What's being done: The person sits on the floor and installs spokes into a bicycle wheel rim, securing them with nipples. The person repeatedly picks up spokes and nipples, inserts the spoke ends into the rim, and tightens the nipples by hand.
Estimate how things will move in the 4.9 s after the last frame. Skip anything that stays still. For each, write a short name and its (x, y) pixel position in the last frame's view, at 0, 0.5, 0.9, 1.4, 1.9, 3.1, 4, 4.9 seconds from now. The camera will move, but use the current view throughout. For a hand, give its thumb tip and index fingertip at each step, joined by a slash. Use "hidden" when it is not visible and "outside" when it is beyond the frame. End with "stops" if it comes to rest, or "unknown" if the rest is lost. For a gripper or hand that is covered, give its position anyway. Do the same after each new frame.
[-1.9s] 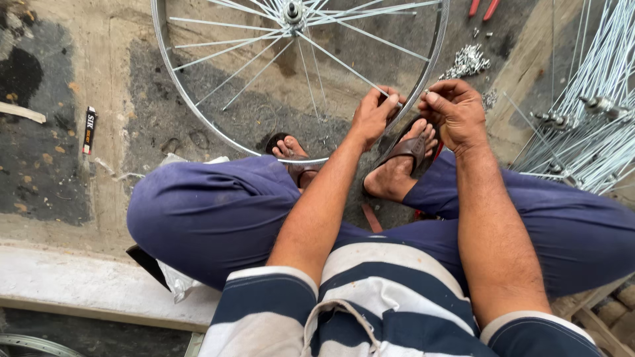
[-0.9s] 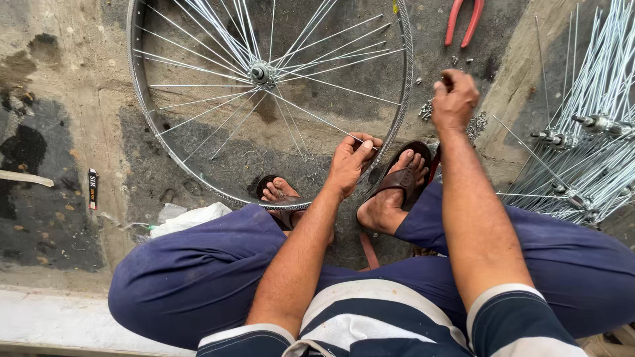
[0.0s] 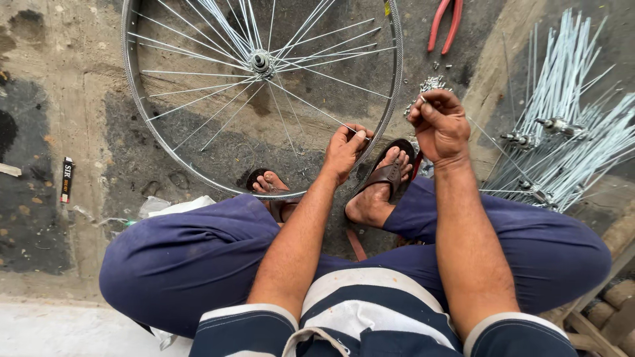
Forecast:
silver bicycle wheel with hub and spokes: (261, 60) (259, 67) (268, 67) (272, 76) (265, 68) (266, 72) (264, 64) (264, 64)
small silver spoke nipple: (424, 98) (418, 117) (392, 140) (385, 143) (383, 142) (387, 137) hidden hidden
right hand: (425, 105)/(428, 94) (424, 123)/(426, 113) (397, 143)/(397, 135) (389, 145)/(398, 134) (387, 145)/(395, 135) (391, 136)/(391, 131) (404, 125)/(404, 130) (411, 112)/(417, 108)

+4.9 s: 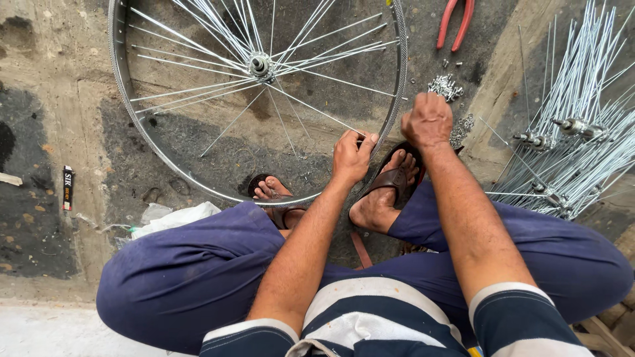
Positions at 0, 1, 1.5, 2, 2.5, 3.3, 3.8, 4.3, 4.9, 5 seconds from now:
silver bicycle wheel with hub and spokes: (259, 64) (261, 67) (272, 61) (278, 71) (277, 78) (280, 72) (280, 73) (280, 74) (275, 85) (276, 86)
small silver spoke nipple: hidden hidden (409, 133) (392, 144) (395, 146) hidden hidden hidden hidden hidden
left hand: (375, 134)/(368, 136) (377, 137)/(369, 143) (380, 123)/(378, 141) (388, 131)/(391, 129) (391, 139)/(394, 132) (387, 125)/(389, 130) (349, 145)/(323, 132) (345, 148)/(350, 144) (361, 141)/(358, 140) (362, 140)/(359, 139)
right hand: (414, 113)/(420, 110) (417, 88)/(420, 87) (411, 135)/(414, 133) (394, 150)/(393, 145) (396, 149)/(395, 145) (409, 136)/(413, 133) (406, 126)/(410, 122) (410, 124)/(414, 121) (402, 135)/(406, 130) (400, 138)/(405, 132)

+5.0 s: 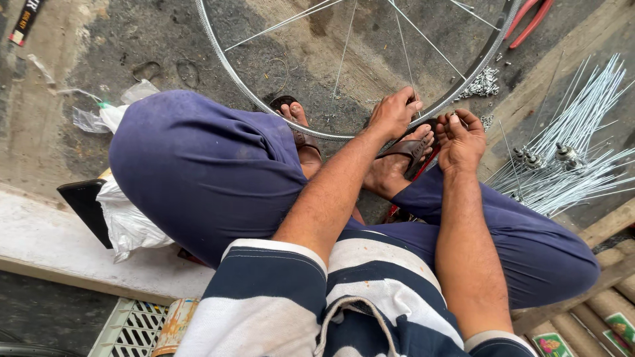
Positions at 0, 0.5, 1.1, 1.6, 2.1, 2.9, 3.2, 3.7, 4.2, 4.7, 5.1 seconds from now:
silver bicycle wheel with hub and spokes: (357, 8) (360, 1) outside outside outside outside outside outside outside outside outside
small silver spoke nipple: hidden (444, 119) (442, 117) (446, 119) hidden hidden hidden (438, 111) (435, 105) hidden hidden
left hand: (420, 103)/(414, 102) (433, 98)/(426, 99) (434, 94)/(431, 99) (437, 95)/(434, 99) (420, 95)/(410, 86) (428, 80)/(424, 83) (435, 71)/(429, 75) (427, 91)/(425, 96) (426, 84)/(424, 91) (393, 55)/(387, 72) (380, 55)/(367, 43)
right hand: (454, 116)/(460, 112) (446, 121)/(451, 116) (445, 121)/(460, 112) (449, 122)/(463, 114) (437, 113)/(426, 125) (446, 91)/(426, 104) (448, 85)/(424, 106) (446, 110)/(432, 118) (448, 105)/(436, 103) (450, 112)/(446, 102) (445, 115)/(442, 104)

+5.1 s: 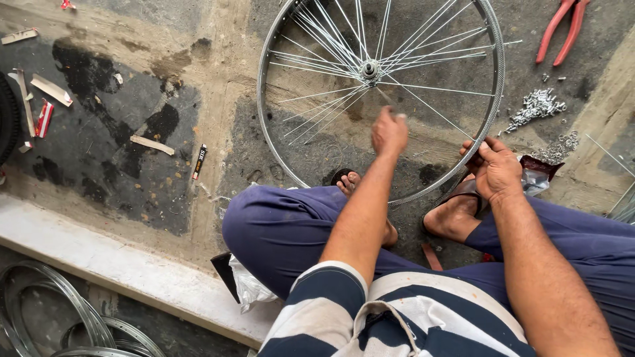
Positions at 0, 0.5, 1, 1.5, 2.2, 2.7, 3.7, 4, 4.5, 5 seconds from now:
silver bicycle wheel with hub and spokes: (376, 72) (373, 74) (377, 76) (375, 71) (380, 68) (374, 65) (360, 77) (356, 79) (367, 75) (369, 77)
left hand: (399, 114)/(389, 109) (377, 123)/(369, 120) (390, 139)/(383, 125) (360, 112)/(351, 106) (334, 96)/(335, 99) (365, 81)/(369, 88) (347, 132)/(343, 137) (403, 150)/(399, 156) (435, 147)/(433, 151) (438, 146)/(436, 150)
right hand: (482, 143)/(478, 134) (480, 142)/(478, 133) (482, 139)/(479, 129) (471, 130)/(466, 121) (482, 129)/(477, 120) (462, 132)/(463, 130) (444, 140)/(453, 121) (437, 144)/(444, 124) (500, 153)/(502, 146) (500, 150)/(500, 148)

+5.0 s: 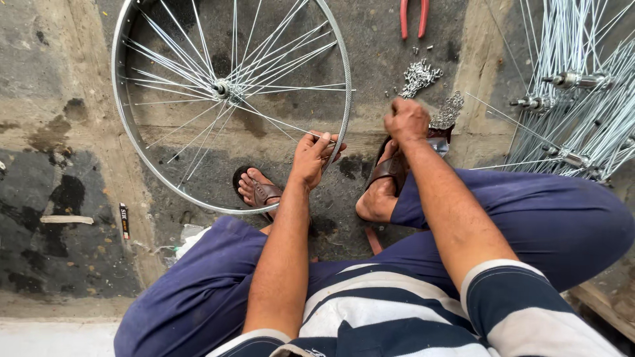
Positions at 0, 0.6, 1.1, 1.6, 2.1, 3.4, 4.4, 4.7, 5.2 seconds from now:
silver bicycle wheel with hub and spokes: (228, 91) (229, 89) (237, 84) (231, 89) (231, 91) (256, 97) (239, 97) stops
left hand: (326, 134)/(328, 137) (327, 138)/(324, 132) (337, 132)/(336, 127) (342, 127)/(345, 121) (346, 131)/(348, 125) (347, 118)/(351, 126) stops
right hand: (393, 111)/(393, 109) (444, 87)/(448, 85) (383, 91)/(382, 90) (342, 130)/(338, 126) (342, 130)/(344, 128) (359, 123)/(361, 117) (363, 131)/(369, 119) (363, 131)/(369, 118) (366, 125)/(371, 118)

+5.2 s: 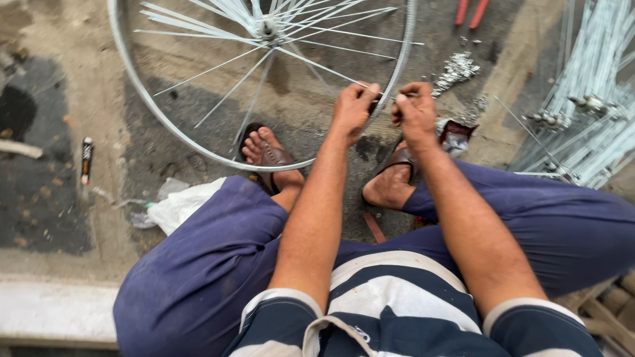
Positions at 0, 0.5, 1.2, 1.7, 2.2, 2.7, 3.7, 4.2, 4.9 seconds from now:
right hand: (399, 97)/(405, 91) (395, 93)/(397, 85) (399, 90)/(401, 85) (399, 91)/(396, 92) (398, 91)/(401, 84) (406, 92)/(400, 93) (388, 107)/(391, 96) (385, 105)/(389, 100) (390, 108)/(392, 101)

